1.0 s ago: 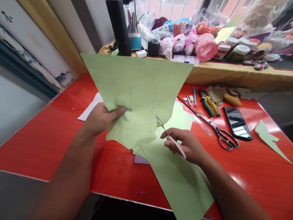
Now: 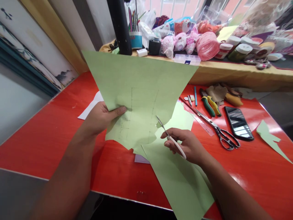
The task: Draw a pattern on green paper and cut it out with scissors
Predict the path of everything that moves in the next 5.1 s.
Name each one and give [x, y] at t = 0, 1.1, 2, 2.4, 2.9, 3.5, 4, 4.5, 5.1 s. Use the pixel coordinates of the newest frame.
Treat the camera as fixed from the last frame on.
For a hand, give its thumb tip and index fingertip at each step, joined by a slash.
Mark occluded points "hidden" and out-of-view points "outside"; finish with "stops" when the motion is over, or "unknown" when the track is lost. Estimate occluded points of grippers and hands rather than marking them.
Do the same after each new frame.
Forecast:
green paper with drawn pattern: [138, 96] [133, 93] [172, 101] [174, 101] [143, 87] [146, 91] [149, 79] [157, 74] [160, 83]
white-handled scissors: [170, 137] [184, 125] [206, 122] [205, 123] [205, 117] [178, 129] [173, 133] stops
left hand: [128, 107]/[127, 107] [123, 99]/[121, 100] [130, 111]/[142, 120] [147, 114]/[156, 121] [139, 106]/[139, 111] [136, 104]/[136, 109] [136, 103]/[137, 105] [140, 107]/[136, 107] [145, 107]/[142, 109]
right hand: [161, 142]/[162, 141] [179, 121]/[173, 124] [201, 109]/[201, 118] [200, 110]/[198, 113] [205, 110]/[193, 112] [171, 128]/[166, 127] [170, 132]/[161, 131] stops

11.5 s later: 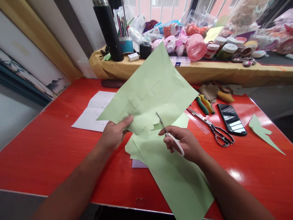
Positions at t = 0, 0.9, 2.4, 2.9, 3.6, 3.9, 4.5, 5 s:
green paper with drawn pattern: [151, 94] [139, 88] [149, 122] [132, 99] [135, 99] [134, 97] [137, 100] [141, 102]
white-handled scissors: [169, 134] [168, 136] [189, 133] [192, 118] [173, 131] [174, 131] [172, 133] [169, 134]
left hand: [135, 114]/[132, 114] [131, 111]/[128, 110] [135, 118]/[137, 117] [128, 106]/[126, 106] [129, 108]/[127, 103] [127, 107]/[127, 104] [128, 109]/[128, 105] [131, 110]/[130, 106]
right hand: [161, 137]/[160, 137] [160, 140]/[159, 138] [178, 122]/[173, 123] [188, 113]/[179, 116] [172, 128]/[160, 133] [173, 127]/[160, 133] [171, 133]/[160, 133] [160, 137]/[158, 134]

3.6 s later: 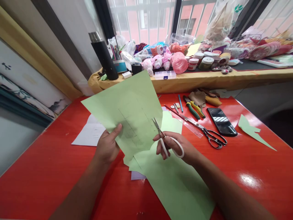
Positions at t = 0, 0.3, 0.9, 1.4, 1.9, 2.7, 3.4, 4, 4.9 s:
green paper with drawn pattern: [129, 112] [128, 111] [131, 113] [135, 115] [136, 115] [133, 121] [135, 127] [137, 127] [140, 137]
white-handled scissors: [165, 139] [165, 139] [164, 140] [162, 142] [161, 141] [160, 146] [159, 149] [171, 130] [170, 130]
left hand: [123, 122]/[122, 117] [122, 121]/[122, 118] [123, 122]/[123, 119] [125, 123]/[126, 119] [131, 127]/[129, 119] [126, 124]/[126, 122] [127, 126]/[129, 122] [127, 126]/[129, 121] [135, 137]/[137, 133]
right hand: [162, 136]/[154, 142] [163, 135]/[154, 141] [162, 140]/[154, 141] [154, 146]/[153, 143] [152, 145]/[155, 139] [153, 152]/[153, 149] [153, 155]/[153, 153] [168, 126]/[163, 132] [162, 129]/[166, 136]

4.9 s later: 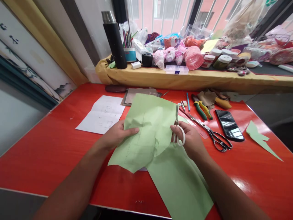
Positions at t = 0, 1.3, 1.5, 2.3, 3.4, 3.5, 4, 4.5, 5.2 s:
green paper with drawn pattern: [146, 130] [159, 104] [145, 100] [143, 88] [154, 96] [155, 96] [153, 99] [156, 96] [155, 96]
white-handled scissors: [177, 126] [192, 121] [196, 119] [169, 135] stops
left hand: [141, 130]/[142, 126] [140, 119]/[139, 123] [132, 115]/[120, 132] [128, 112]/[130, 112] [134, 115]/[134, 113] stops
right hand: [169, 124]/[172, 132] [187, 115]/[185, 119] [191, 115]/[183, 116] [165, 137]/[159, 137] [164, 138]/[158, 137] [164, 137]/[158, 136] [163, 137]/[159, 137] stops

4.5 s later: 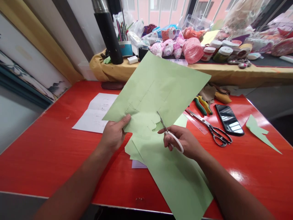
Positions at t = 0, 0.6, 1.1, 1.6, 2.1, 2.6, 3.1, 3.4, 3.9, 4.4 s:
green paper with drawn pattern: [154, 92] [153, 92] [154, 90] [137, 82] [144, 79] [143, 75] [152, 83] [154, 82] [159, 84] [170, 120]
white-handled scissors: [168, 132] [168, 132] [168, 133] [168, 133] [169, 132] [170, 131] [171, 131] [172, 130] [175, 128] [172, 135]
left hand: [132, 113]/[131, 110] [133, 112]/[131, 109] [130, 111]/[130, 110] [127, 112]/[129, 116] [132, 112]/[130, 111] [130, 111]/[128, 106] [135, 114]/[135, 113] [140, 120]/[142, 122] [154, 140]/[154, 137] [117, 145]/[134, 104]
right hand: [161, 136]/[159, 135] [161, 136]/[159, 136] [161, 137]/[159, 136] [163, 134]/[158, 134] [166, 133]/[158, 134] [168, 132]/[159, 133] [166, 132]/[159, 132] [167, 131]/[161, 131] [168, 130]/[167, 131] [165, 130]/[167, 131]

